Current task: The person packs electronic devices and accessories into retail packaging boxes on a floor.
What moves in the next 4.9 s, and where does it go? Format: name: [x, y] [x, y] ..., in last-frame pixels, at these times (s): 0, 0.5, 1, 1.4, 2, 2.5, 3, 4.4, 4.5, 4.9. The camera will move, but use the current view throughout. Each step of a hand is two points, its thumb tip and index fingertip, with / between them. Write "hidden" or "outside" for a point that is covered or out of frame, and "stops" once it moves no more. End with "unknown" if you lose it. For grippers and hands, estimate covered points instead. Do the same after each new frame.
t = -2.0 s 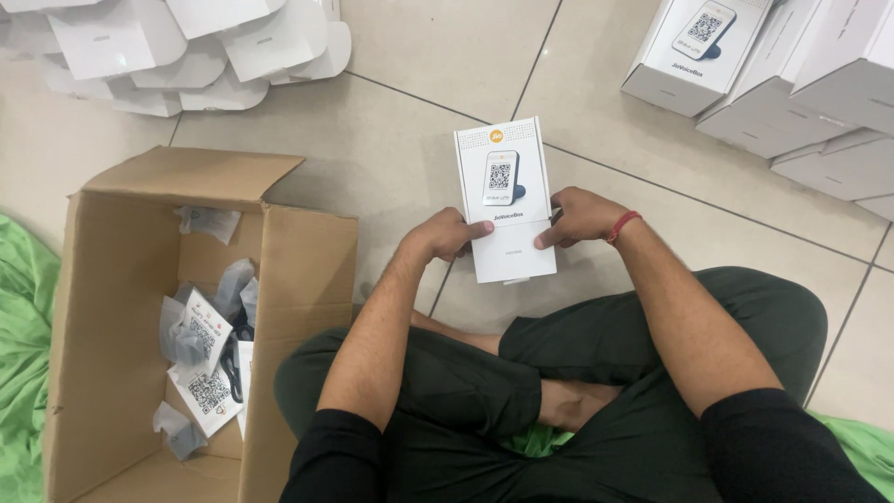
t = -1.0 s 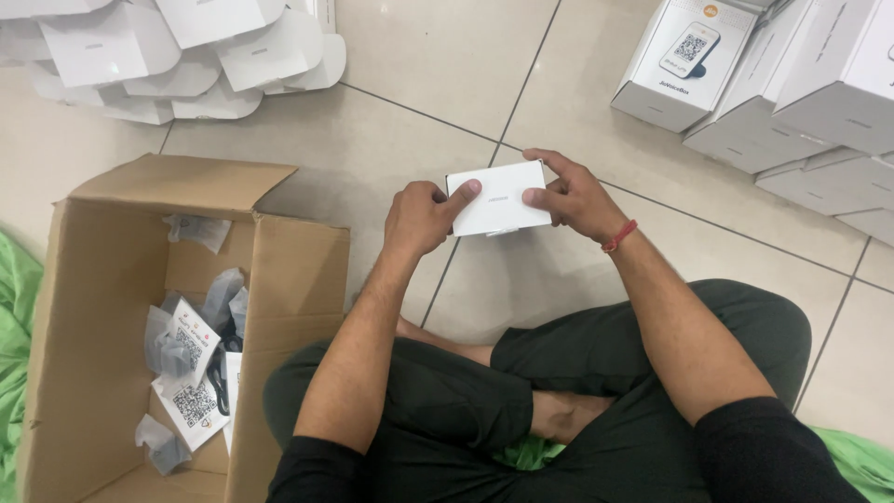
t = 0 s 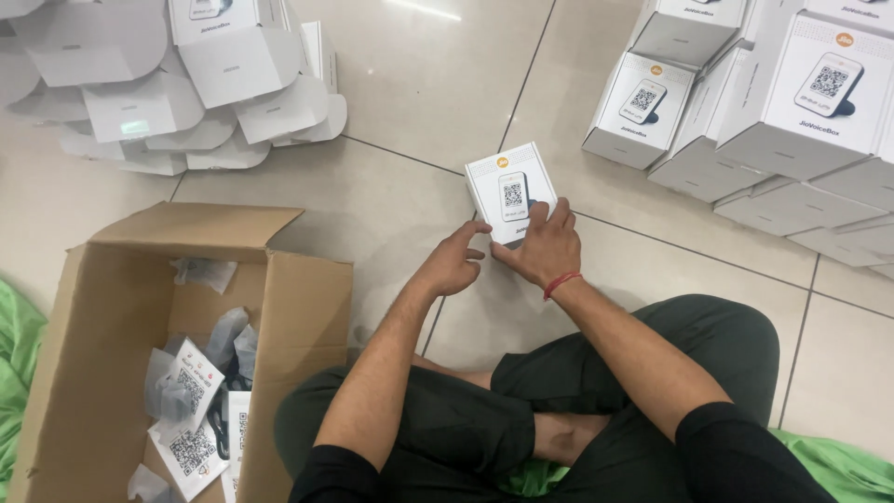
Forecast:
white JioVoiceBox retail box: [513, 196] [661, 101] stops
white JioVoiceBox retail box: [230, 35] [230, 35] [230, 35] [223, 45] [230, 38] [208, 48] [208, 48] [500, 215] [507, 224] [498, 233]
white JioVoiceBox retail box: [319, 124] [319, 124] [319, 124] [319, 124] [319, 124] [319, 124] [336, 146] [373, 159] stops
left hand: [465, 270]/[488, 230] [446, 227]/[440, 188] [377, 210]/[359, 173] [281, 188]/[255, 170] [276, 185]/[254, 172] [276, 180]/[254, 166] [278, 181]/[253, 167] [494, 254]/[464, 212] [498, 269]/[465, 230] [487, 254]/[455, 241]
right hand: [495, 249]/[542, 215] [616, 140]/[666, 118] [543, 113]/[596, 75] [274, 47]/[311, 65] [290, 34]/[312, 66] [347, 149]/[359, 89] [360, 150]/[362, 128] [565, 185]/[533, 218] [541, 217]/[542, 230] [510, 275]/[523, 207]

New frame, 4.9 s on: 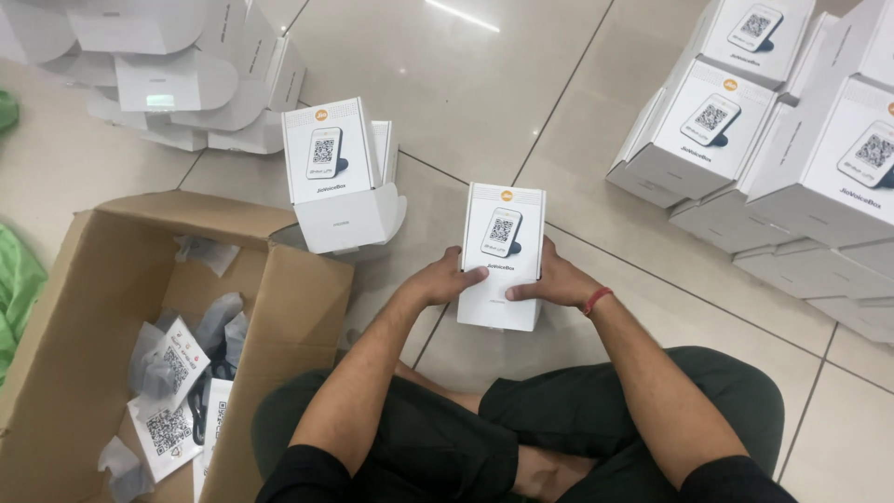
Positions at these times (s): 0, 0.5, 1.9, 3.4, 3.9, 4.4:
white JioVoiceBox retail box: [501, 251] [501, 230] [508, 244] [531, 250] stops
left hand: [487, 271]/[457, 253] [439, 219]/[450, 263] [480, 290]/[465, 243] [193, 291]/[181, 275] [274, 348]/[266, 311] [254, 355]/[240, 327]
right hand: [508, 296]/[530, 228] [521, 297]/[516, 238] [537, 240]/[528, 230] [255, 283]/[248, 267] [253, 319]/[254, 307] [258, 309]/[260, 306]

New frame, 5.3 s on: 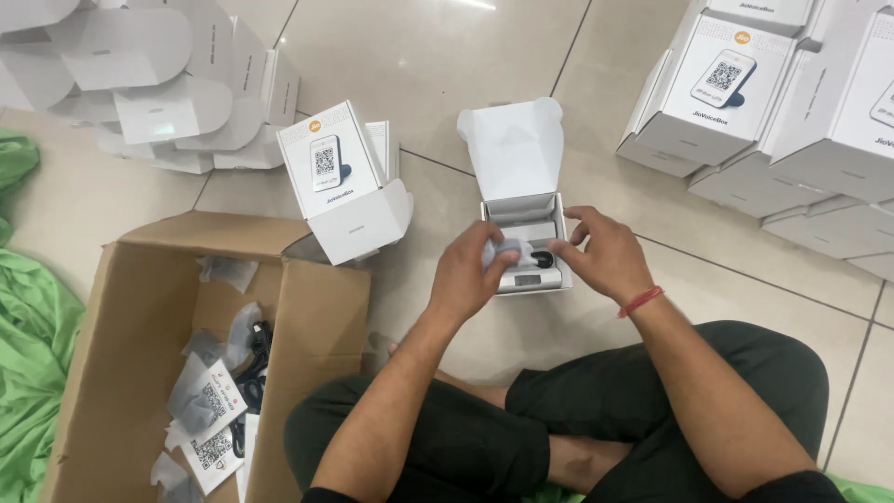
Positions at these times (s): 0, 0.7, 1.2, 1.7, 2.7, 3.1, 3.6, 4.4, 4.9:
white QR code card: [210, 404] [210, 404] [210, 404] [210, 404] [210, 404] [226, 397] [208, 422] [530, 241] [537, 191]
plastic-wrapped power adapter: [507, 254] [518, 273] hidden hidden hidden hidden hidden hidden hidden
left hand: [514, 254]/[495, 240] [513, 304]/[482, 236] [508, 308]/[498, 271] [496, 289]/[502, 285] [345, 240]/[332, 227] [230, 432]/[223, 380] [202, 408]/[205, 402] [470, 239]/[458, 211] [500, 245]/[468, 217]
right hand: [551, 250]/[571, 213] [546, 246]/[544, 228] [549, 276]/[553, 268] [543, 276]/[531, 257] [539, 247]/[548, 219] [547, 230]/[554, 210] [546, 225]/[553, 207] [540, 233]/[541, 217] [549, 226]/[546, 214]

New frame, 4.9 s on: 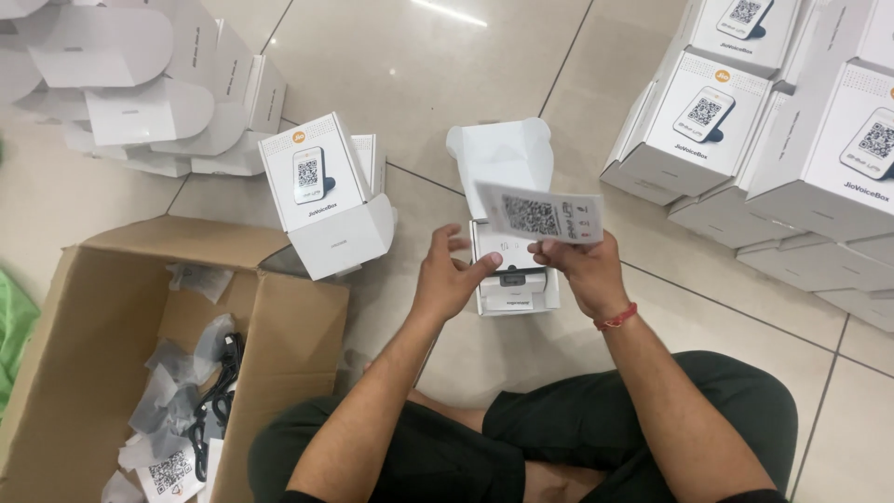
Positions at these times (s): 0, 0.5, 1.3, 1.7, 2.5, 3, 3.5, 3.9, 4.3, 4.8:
white JioVoiceBox retail box: [513, 260] [507, 237] [514, 257] [515, 268] [507, 271] [501, 281] [514, 270] [511, 275] [507, 269] [495, 272]
white QR code card: [539, 215] [501, 275] [509, 265] [505, 292] [505, 292] [505, 292] [505, 292] [505, 292] [505, 292] hidden
left hand: [495, 261]/[463, 231] [484, 260]/[472, 221] [488, 289]/[482, 243] [480, 297]/[472, 228] [484, 293]/[457, 215] [482, 291]/[461, 229] [482, 294]/[469, 226] [459, 268]/[465, 232] [457, 257]/[466, 252] [443, 239]/[454, 257]
right hand: [544, 243]/[541, 231] [534, 260]/[536, 234] [527, 266]/[543, 251] [546, 246]/[572, 208] [541, 267]/[545, 234] [540, 302]/[537, 227] [534, 282]/[532, 219] [553, 263]/[540, 226] [562, 233]/[542, 229] [549, 241]/[538, 237]

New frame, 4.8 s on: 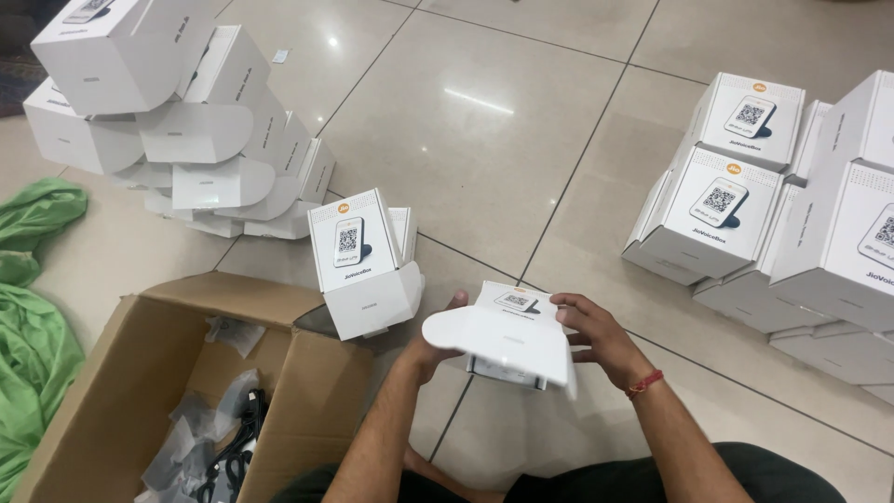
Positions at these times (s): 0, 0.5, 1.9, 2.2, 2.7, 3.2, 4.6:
white JioVoiceBox retail box: [510, 333] [515, 336] [508, 300] [509, 310] [515, 289] [522, 278] [761, 143]
left hand: [461, 299]/[470, 317] [483, 343]/[472, 317] [500, 325]/[458, 275] [501, 312]/[467, 284] [486, 346]/[499, 326] [482, 325]/[485, 287] [377, 279]/[327, 252]
right hand: [561, 306]/[551, 301] [537, 326]/[564, 289] [525, 338]/[554, 267] [534, 317]/[543, 273] [513, 338]/[554, 308] [517, 310]/[565, 276] [390, 316]/[407, 239]

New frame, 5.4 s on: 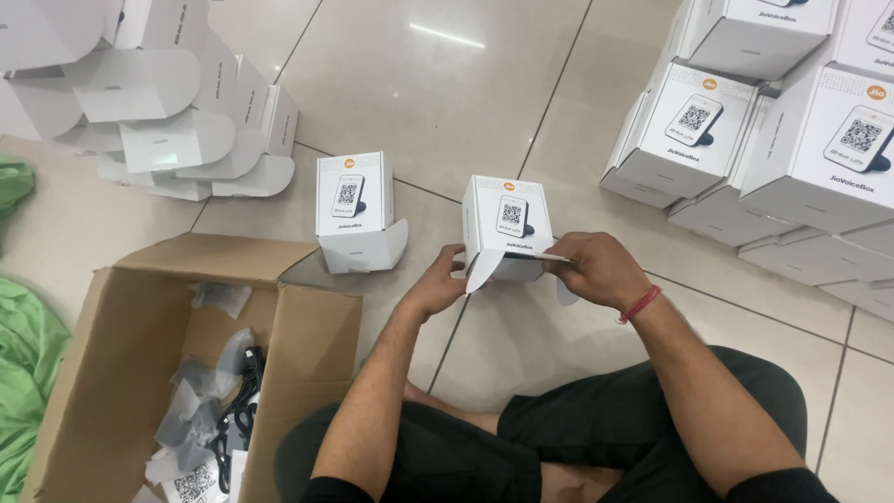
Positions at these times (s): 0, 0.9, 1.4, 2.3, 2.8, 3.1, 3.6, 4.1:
white JioVoiceBox retail box: [507, 228] [509, 254] [516, 267] [551, 281] [544, 210] [518, 242] [497, 252] [498, 262]
left hand: [487, 281]/[460, 239] [485, 306]/[458, 249] [485, 323]/[458, 239] [494, 269]/[481, 273] [507, 299]/[493, 249] [486, 275]/[485, 237] [437, 221]/[417, 203] [460, 287]/[466, 238]
right hand: [555, 268]/[546, 266] [567, 223]/[575, 218] [573, 224]/[580, 209] [551, 426]/[520, 383] [534, 304]/[533, 236] [525, 322]/[498, 292] [527, 323]/[507, 305] [534, 290]/[528, 261]

